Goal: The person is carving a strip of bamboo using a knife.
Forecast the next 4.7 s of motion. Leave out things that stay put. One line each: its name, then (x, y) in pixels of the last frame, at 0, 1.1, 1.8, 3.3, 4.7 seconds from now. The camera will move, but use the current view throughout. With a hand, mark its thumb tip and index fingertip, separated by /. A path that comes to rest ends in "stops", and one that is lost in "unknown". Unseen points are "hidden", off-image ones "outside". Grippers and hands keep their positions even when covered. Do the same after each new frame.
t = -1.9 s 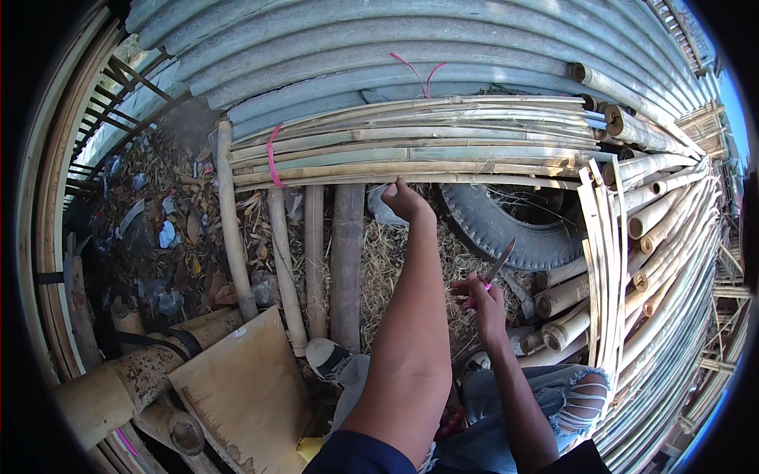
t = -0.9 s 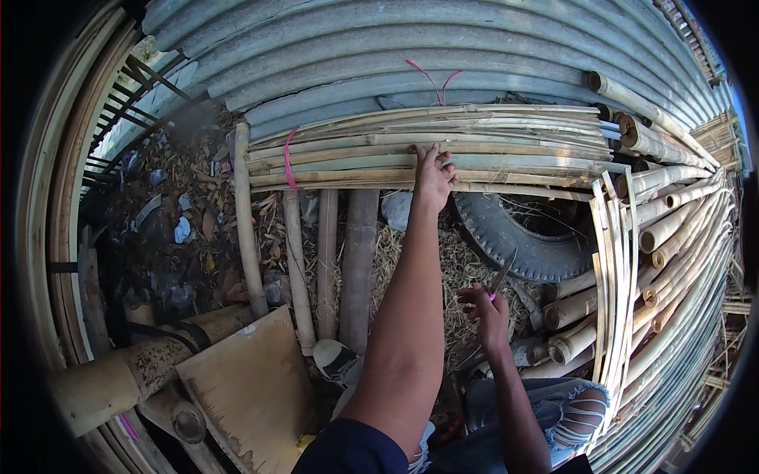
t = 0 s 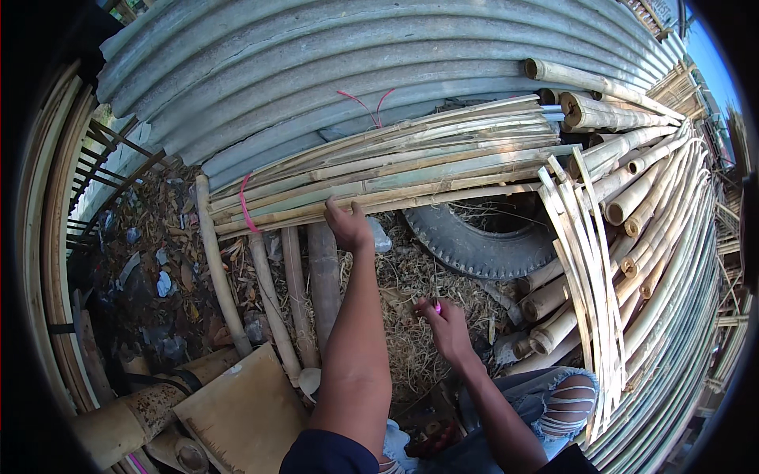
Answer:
knife with pink handle: (436, 306) (421, 310) (436, 295) (442, 185) (742, 227)
long flat bamboo strip: (385, 206) (384, 215) (399, 215) (389, 197) (704, 326)
left hand: (357, 204)/(339, 194) (343, 212)/(344, 218) (345, 214)/(349, 213) (339, 185)/(342, 191) (588, 293)/(595, 230)
right hand: (423, 302)/(422, 309) (410, 309)/(422, 323) (433, 301)/(442, 312) (414, 165)/(430, 184) (714, 237)/(716, 249)

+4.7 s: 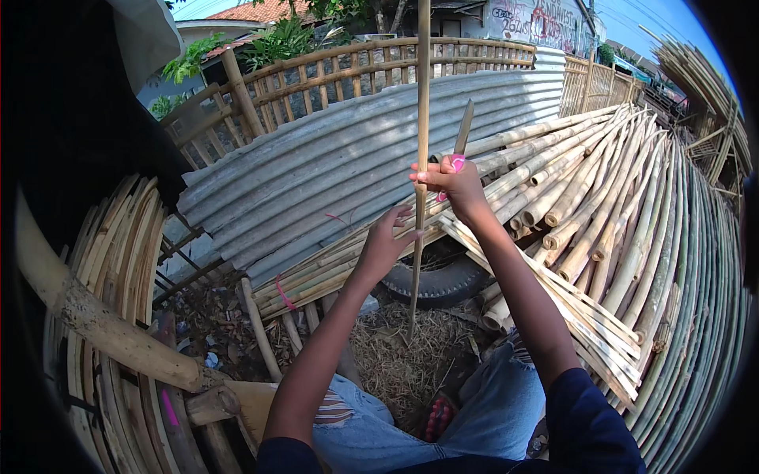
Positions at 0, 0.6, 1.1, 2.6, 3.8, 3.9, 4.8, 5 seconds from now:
knife with pink handle: (459, 152) (447, 246) (426, 264) (445, 239) (444, 258) (451, 256) (436, 261) (445, 261)
long flat bamboo strip: (421, 196) (403, 244) (394, 252) (403, 243) (421, 249) (423, 246) (411, 254) (413, 251)
left hand: (418, 234)/(409, 212) (413, 264)/(404, 257) (402, 272)/(396, 261) (412, 272)/(405, 255) (424, 271)/(420, 257) stops
right hand: (423, 174)/(450, 173) (427, 273)/(447, 268) (413, 290)/(426, 284) (413, 255)/(433, 257) (429, 273)/(437, 271) (434, 272)/(443, 270) (429, 276)/(445, 275) (437, 278)/(446, 274)

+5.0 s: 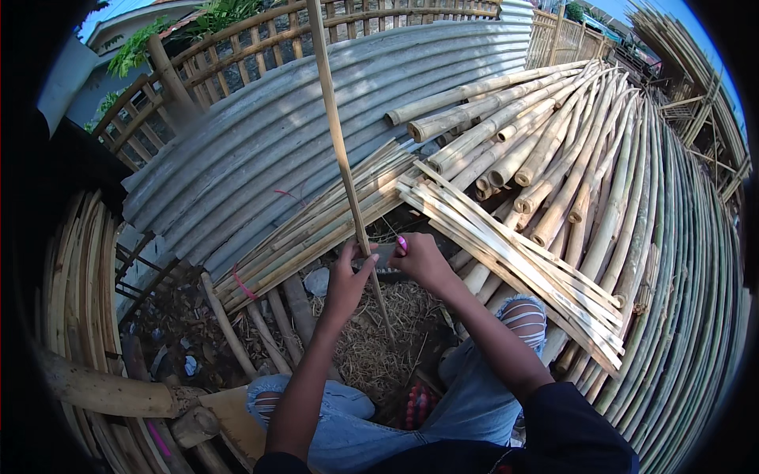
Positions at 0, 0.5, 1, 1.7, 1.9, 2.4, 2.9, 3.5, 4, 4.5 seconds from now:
knife with pink handle: (398, 239) (385, 238) (375, 245) (376, 229) (389, 220) (435, 209) (428, 214) (408, 225) (428, 176) (371, 249)
long flat bamboo strip: (361, 232) (357, 229) (342, 224) (357, 219) (362, 223) (397, 239) (390, 243) (377, 268) (391, 251) (345, 271)
left hand: (372, 259)/(366, 241) (362, 244)/(365, 236) (356, 246)/(355, 237) (351, 238)/(356, 231) (343, 232)/(346, 226) (327, 270)/(325, 244) (306, 261)/(319, 242) (350, 265)/(347, 243) (361, 264)/(366, 252) (324, 248)/(332, 238)
right hand: (391, 260)/(402, 255) (372, 255)/(384, 252) (378, 264)/(383, 259) (362, 250)/(377, 242) (365, 244)/(389, 241) (388, 236)/(423, 239) (389, 245)/(422, 242) (373, 251)/(406, 251) (392, 190)/(419, 200) (349, 282)/(373, 271)

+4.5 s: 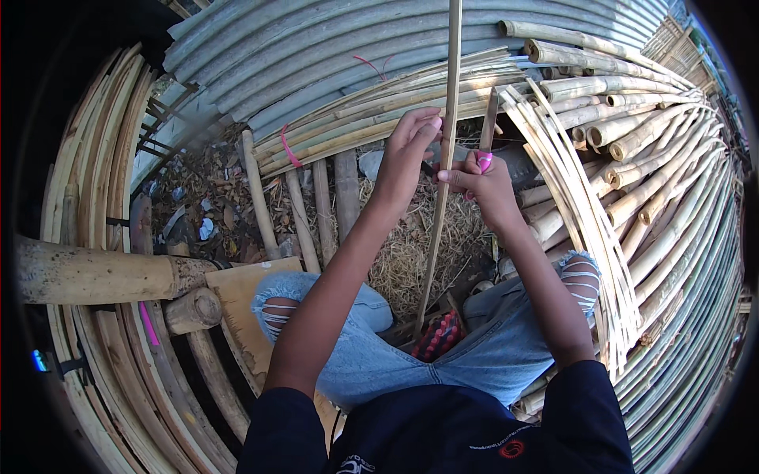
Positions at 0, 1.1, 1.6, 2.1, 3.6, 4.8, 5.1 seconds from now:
knife with pink handle: (486, 147) (530, 119) (563, 82) (554, 83) (551, 85) (533, 108) (524, 129)
long flat bamboo strip: (447, 160) (435, 151) (481, 139) (471, 143) (475, 144) (481, 157) (482, 162)
left hand: (436, 123)/(443, 116) (431, 133)/(448, 127) (479, 144)/(486, 138) (477, 153)/(481, 147) (477, 157)/(479, 148) (480, 165)/(485, 163) (476, 160)/(487, 169)
right hand: (445, 175)/(478, 173) (485, 124)/(512, 142) (509, 77)/(536, 97) (507, 89)/(533, 104) (507, 84)/(531, 101) (514, 135)/(521, 137) (518, 153)/(527, 150)

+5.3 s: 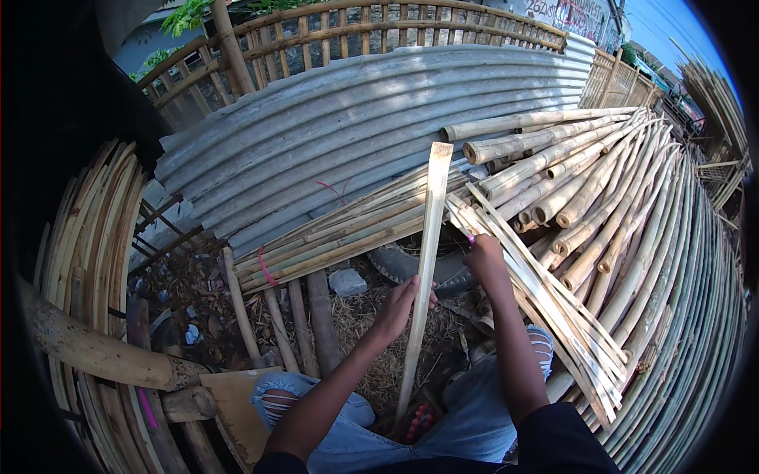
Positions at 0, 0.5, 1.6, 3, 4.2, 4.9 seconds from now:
knife with pink handle: (470, 237) (498, 226) (502, 193) (582, 198) (562, 308) (523, 288)
long flat bamboo strip: (425, 282) (410, 285) (431, 284) (427, 275) (380, 307) (351, 294)
left hand: (414, 275)/(433, 287) (398, 275)/(421, 291) (441, 308)/(427, 294) (433, 309)/(420, 307) (375, 304)/(389, 290) (338, 241)/(347, 231)
right hand: (469, 257)/(474, 252) (480, 236)/(491, 237) (462, 198)/(482, 206) (539, 175)/(542, 191) (533, 312)/(531, 318) (498, 304)/(498, 302)

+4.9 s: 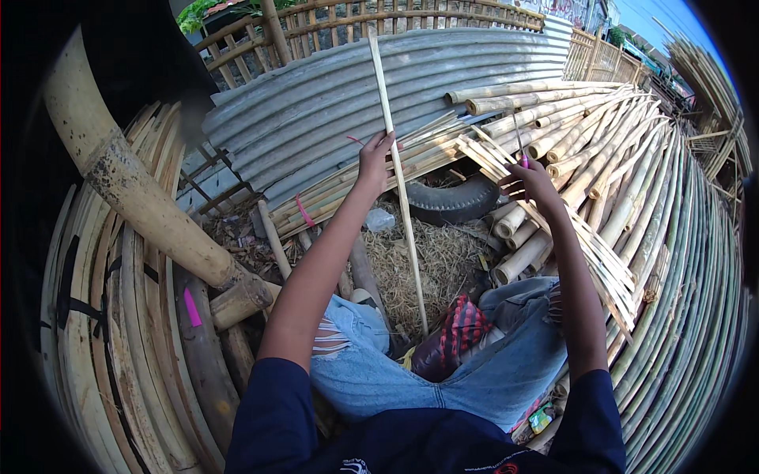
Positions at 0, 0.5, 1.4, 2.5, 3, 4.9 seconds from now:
knife with pink handle: (522, 153) (489, 145) (463, 120) (479, 141) (463, 152) (461, 143)
long flat bamboo strip: (400, 178) (410, 153) (447, 154) (453, 172) (439, 176) (435, 173)
left hand: (392, 133)/(395, 132) (417, 109)/(417, 113) (453, 157)/(453, 162) (457, 173)/(455, 189) (447, 170)/(446, 187) (439, 172)/(435, 188)
right hand: (508, 164)/(508, 170) (478, 153)/(482, 161) (462, 128)/(471, 132) (475, 152)/(482, 152) (468, 156)/(476, 158) (457, 157)/(463, 161)

